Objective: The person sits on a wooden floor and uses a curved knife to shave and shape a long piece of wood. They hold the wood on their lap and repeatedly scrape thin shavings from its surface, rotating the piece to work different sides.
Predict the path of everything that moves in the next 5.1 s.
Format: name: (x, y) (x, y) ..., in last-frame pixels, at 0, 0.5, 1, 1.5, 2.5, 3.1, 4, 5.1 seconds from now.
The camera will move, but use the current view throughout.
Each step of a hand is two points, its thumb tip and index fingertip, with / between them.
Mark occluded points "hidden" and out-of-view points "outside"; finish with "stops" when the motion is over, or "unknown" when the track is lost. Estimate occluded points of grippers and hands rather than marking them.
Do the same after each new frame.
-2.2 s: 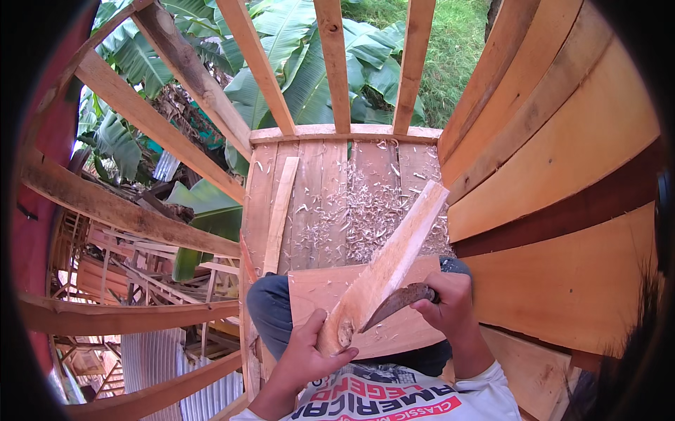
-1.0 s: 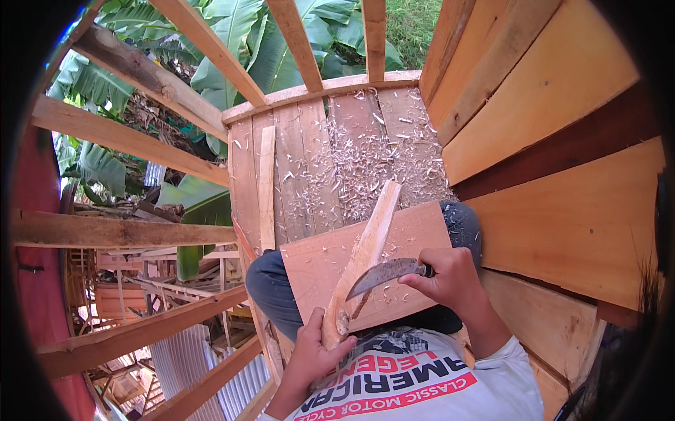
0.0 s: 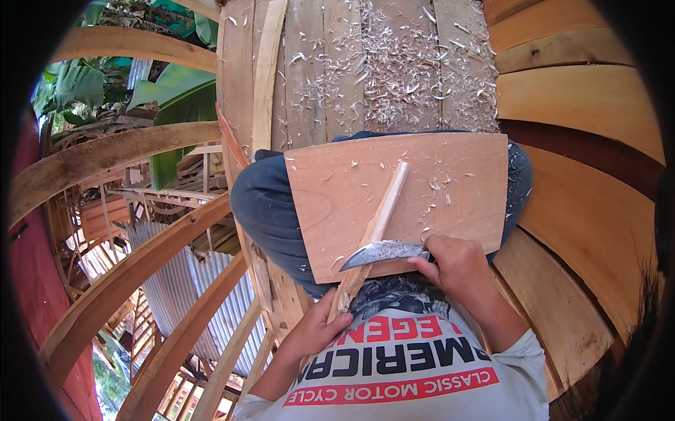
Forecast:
long carved piece of wood: (367, 244) (371, 258) (371, 251) (376, 255) (376, 248) (377, 247) (383, 253) (394, 265)
curved knife: (390, 250) (477, 171) (393, 243) (454, 154) (427, 195) (386, 267) (454, 226) (524, 167)
left hand: (351, 315)/(350, 293) (351, 319)/(350, 299) (343, 317)/(356, 292) (343, 315)/(355, 309) (341, 312)/(352, 309) (335, 308)/(352, 306) (343, 313)/(356, 306) (361, 325)/(351, 301)
right hand: (411, 260)/(434, 255) (482, 195)/(496, 205) (412, 253)/(441, 246) (461, 176)/(483, 187) (442, 210)/(473, 212) (402, 277)/(434, 269) (460, 240)/(482, 248) (520, 188)/(529, 206)

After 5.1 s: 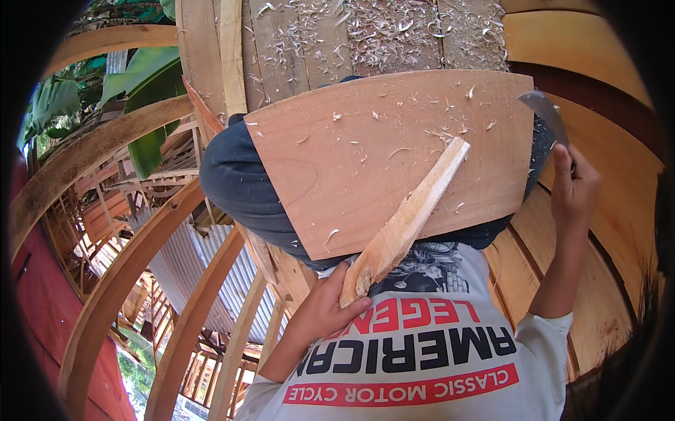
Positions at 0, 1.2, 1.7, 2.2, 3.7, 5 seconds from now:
long carved piece of wood: (402, 229) (405, 226) (401, 218) (400, 222) (384, 214) (401, 217)
curved knife: (551, 118) (476, 209) (447, 213) (450, 210) (518, 94) (478, 127)
left hand: (368, 302)/(355, 273) (375, 297)/(352, 266) (377, 294)/(347, 270) (372, 292)/(342, 269) (358, 294)/(361, 260) (373, 290)/(365, 258)
right hand: (549, 143)/(556, 164) (480, 223)/(508, 228) (456, 224)/(496, 223) (462, 223)/(498, 228) (517, 122)/(535, 152) (482, 146)/(506, 162)

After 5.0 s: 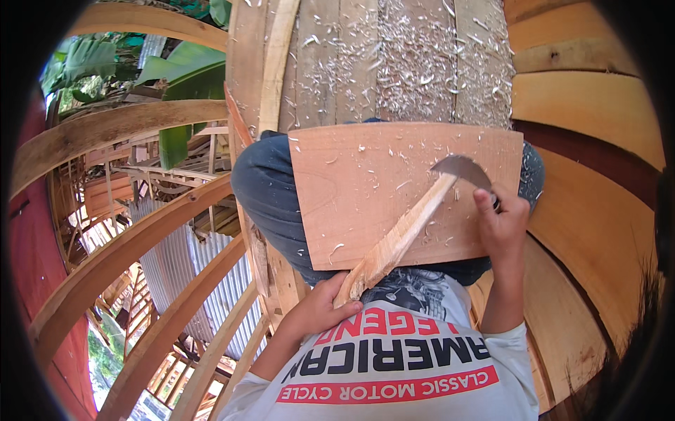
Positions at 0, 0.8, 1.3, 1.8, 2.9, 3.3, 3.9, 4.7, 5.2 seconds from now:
long carved piece of wood: (395, 244) (476, 95) (500, 39) (500, 34) (390, 212) (381, 226) (390, 229) stops
curved knife: (470, 173) (489, 132) (497, 125) (500, 127) (506, 157) (413, 233) (420, 233) (447, 183) (411, 242)
left hand: (362, 305)/(358, 277) (440, 224)/(374, 191) (461, 182)/(378, 140) (457, 190)/(388, 134) (370, 288)/(345, 250) (363, 291)/(344, 273) (363, 297)/(345, 281) (362, 297)/(350, 281) (360, 301)/(356, 286)
right hand: (471, 188)/(492, 204) (472, 160)/(475, 185) (473, 159)/(477, 176) (475, 158)/(480, 175) (504, 175)/(485, 202) (424, 244)/(452, 238) (427, 242)/(460, 233) (458, 185)/(489, 192) (417, 253)/(451, 247)

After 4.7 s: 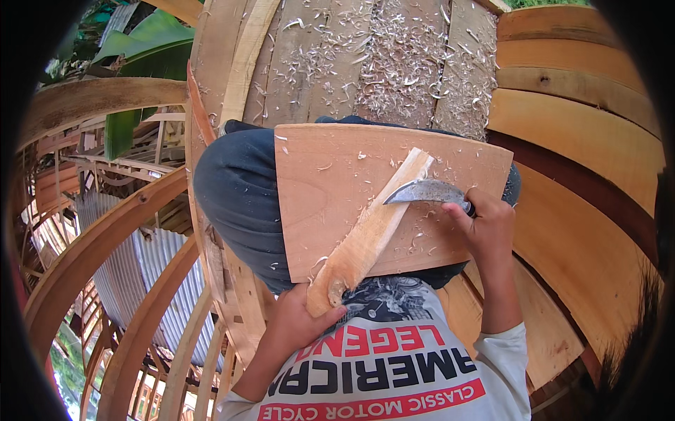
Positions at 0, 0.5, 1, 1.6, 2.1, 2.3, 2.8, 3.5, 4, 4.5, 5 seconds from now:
long carved piece of wood: (367, 238) (371, 237) (371, 239) (369, 247) (364, 241) (364, 239) (367, 249) (365, 246) (373, 259) (370, 249) (366, 250)
curved knife: (432, 192) (395, 252) (452, 184) (494, 156) (387, 264) (401, 243) (475, 164) (428, 204) (522, 150) (391, 272) (411, 236)
left hand: (342, 309)/(324, 291) (341, 313)/(332, 296) (342, 311)/(330, 292) (339, 314)/(326, 291) (335, 316)/(329, 299) (333, 316)/(328, 296) (336, 318)/(328, 293) (334, 317)/(332, 292) (334, 323)/(331, 296) (333, 319)/(335, 294) (327, 314)/(336, 297)
right hand: (447, 195)/(473, 202) (404, 264)/(435, 257) (450, 205)/(474, 212) (487, 172)/(499, 191) (399, 276)/(433, 268) (409, 256)/(447, 249) (472, 184)/(490, 201) (436, 219)/(472, 221) (515, 169)/(517, 200) (398, 286)/(435, 279) (415, 251)/(456, 248)

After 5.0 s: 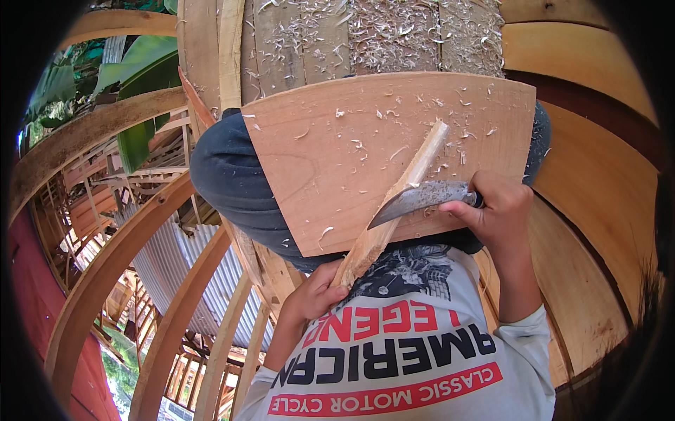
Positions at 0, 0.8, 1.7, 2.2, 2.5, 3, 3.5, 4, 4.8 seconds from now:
long carved piece of wood: (386, 216) (387, 221) (389, 214) (385, 213) (392, 219) (343, 171) (452, 41) (448, 30) (466, 38)
curved knife: (427, 195) (431, 240) (430, 213) (466, 138) (519, 130) (502, 123) (491, 91) (529, 84) (542, 76)
left hand: (345, 288)/(362, 269) (358, 299)/(343, 266) (361, 293)/(342, 267) (362, 289)/(344, 267) (363, 289)/(344, 267) (344, 280)/(310, 255) (417, 181)/(388, 153) (418, 174)/(391, 159) (451, 182)/(392, 141)
right hand: (433, 211)/(482, 205) (437, 252)/(480, 244) (438, 227)/(478, 220) (481, 141)/(513, 159) (522, 147)/(536, 170) (494, 140)/(489, 168) (466, 140)/(470, 150) (493, 141)/(492, 142) (520, 131)/(523, 135)

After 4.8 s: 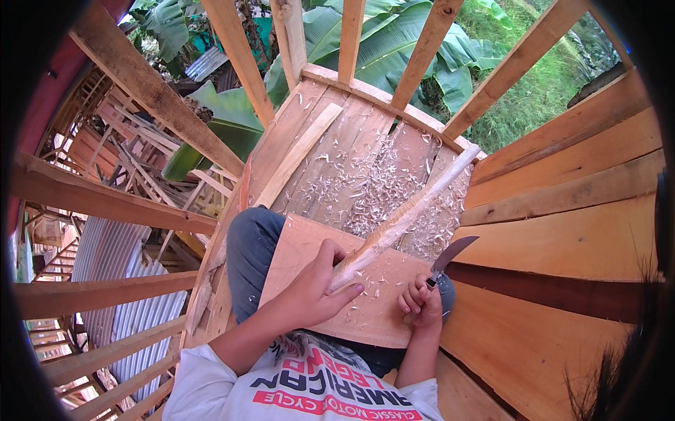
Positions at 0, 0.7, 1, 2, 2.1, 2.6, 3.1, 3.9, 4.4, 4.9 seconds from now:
long carved piece of wood: (392, 228) (418, 245) (407, 272) (393, 277) (392, 278) (387, 274) (377, 270) (373, 275) (371, 268) (364, 248)
curved knife: (447, 257) (449, 262) (460, 275) (386, 299) (391, 297) (372, 301) (379, 289) (364, 306) (399, 264) (343, 293)
left hand: (362, 287)/(344, 262) (382, 296)/(362, 262) (387, 307)/(379, 271) (346, 337)/(354, 316) (340, 341)/(351, 315) (340, 340)/(347, 317) (323, 341)/(334, 310) (318, 347)/(328, 314) (315, 347)/(325, 322) (312, 332)/(322, 312)
right hand: (421, 287)/(425, 292) (422, 288)/(423, 293) (400, 289)/(415, 295) (388, 307)/(395, 313) (394, 303)/(404, 306) (374, 311)/(390, 311) (377, 297)/(400, 300) (361, 308)/(397, 305) (396, 272)/(418, 285) (344, 308)/(362, 312)

